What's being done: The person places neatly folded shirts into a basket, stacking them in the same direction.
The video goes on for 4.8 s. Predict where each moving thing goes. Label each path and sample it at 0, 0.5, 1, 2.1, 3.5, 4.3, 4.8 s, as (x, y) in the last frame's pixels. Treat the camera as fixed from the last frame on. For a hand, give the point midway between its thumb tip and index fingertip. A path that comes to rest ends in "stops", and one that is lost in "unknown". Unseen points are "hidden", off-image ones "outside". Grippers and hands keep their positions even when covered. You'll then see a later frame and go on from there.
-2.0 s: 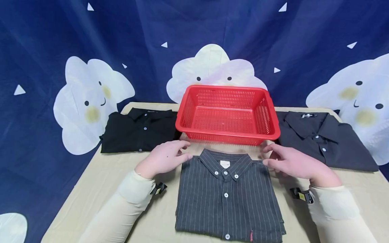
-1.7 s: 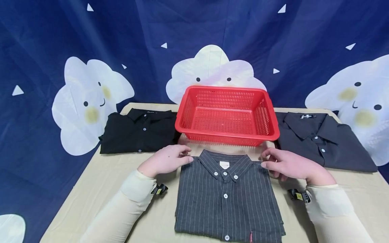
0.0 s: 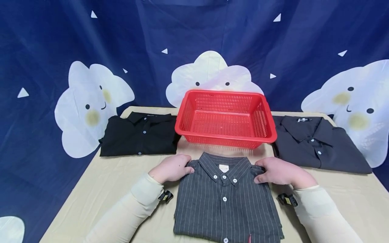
gray pinstriped folded shirt: (226, 200) (226, 199) (225, 202) (227, 197) (222, 179) (220, 163) (220, 156)
left hand: (189, 170) (192, 162) (193, 185) (191, 183) (185, 158) (182, 137) (182, 129)
right hand: (255, 181) (252, 170) (255, 185) (260, 179) (258, 161) (258, 148) (260, 144)

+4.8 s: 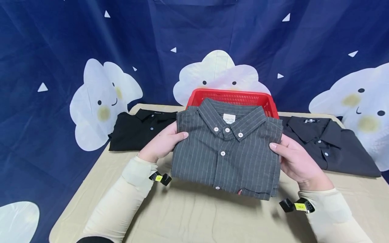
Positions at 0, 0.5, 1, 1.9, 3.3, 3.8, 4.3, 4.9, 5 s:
gray pinstriped folded shirt: (225, 153) (228, 143) (231, 129) (230, 111) (231, 118) (230, 121) stops
left hand: (189, 127) (190, 118) (194, 108) (199, 95) (204, 104) (204, 107) (206, 108) stops
right hand: (265, 143) (266, 126) (269, 111) (264, 95) (261, 103) (256, 106) stops

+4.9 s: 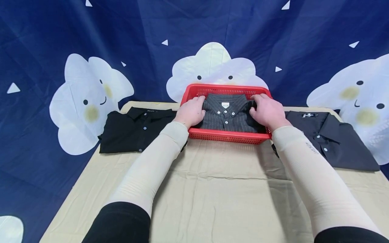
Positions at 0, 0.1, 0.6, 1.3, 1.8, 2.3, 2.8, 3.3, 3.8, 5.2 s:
left hand: (204, 104) (204, 104) (205, 104) (194, 102) (172, 111) (136, 117) (110, 123) (111, 124) (112, 120) (116, 126)
right hand: (252, 103) (252, 103) (252, 102) (257, 99) (254, 96) (220, 123) (188, 146) (172, 137) (169, 127) (172, 123)

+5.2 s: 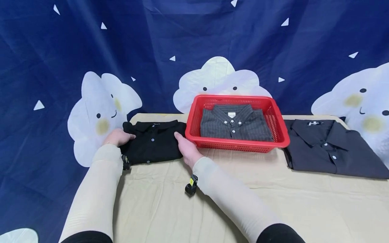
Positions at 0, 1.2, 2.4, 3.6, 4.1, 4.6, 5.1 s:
black folded shirt: (152, 143) (151, 143) (156, 131) (223, 119) (236, 118) (235, 123) (234, 124)
left hand: (126, 136) (127, 132) (119, 110) (188, 96) (205, 97) (207, 108) (205, 108)
right hand: (180, 132) (174, 131) (189, 114) (260, 104) (268, 103) (262, 110) (262, 110)

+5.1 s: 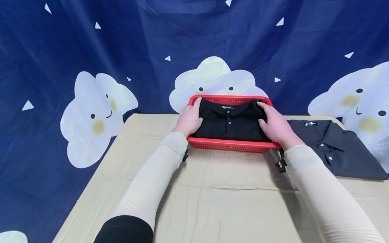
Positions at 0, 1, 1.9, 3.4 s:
left hand: (201, 108) (201, 119) (200, 121) (267, 149)
right hand: (258, 110) (251, 124) (254, 120) (328, 120)

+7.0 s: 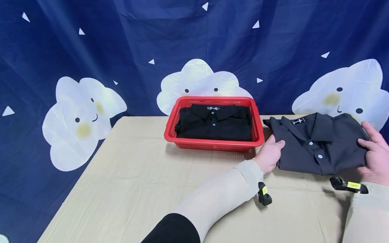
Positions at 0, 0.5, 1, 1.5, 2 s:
plain dark gray folded shirt: (318, 147) (326, 145) (319, 141) (298, 134) hidden
left hand: (285, 135) (292, 132) (288, 125) (266, 117) unknown
right hand: (361, 130) (369, 128) (360, 127) (338, 123) unknown

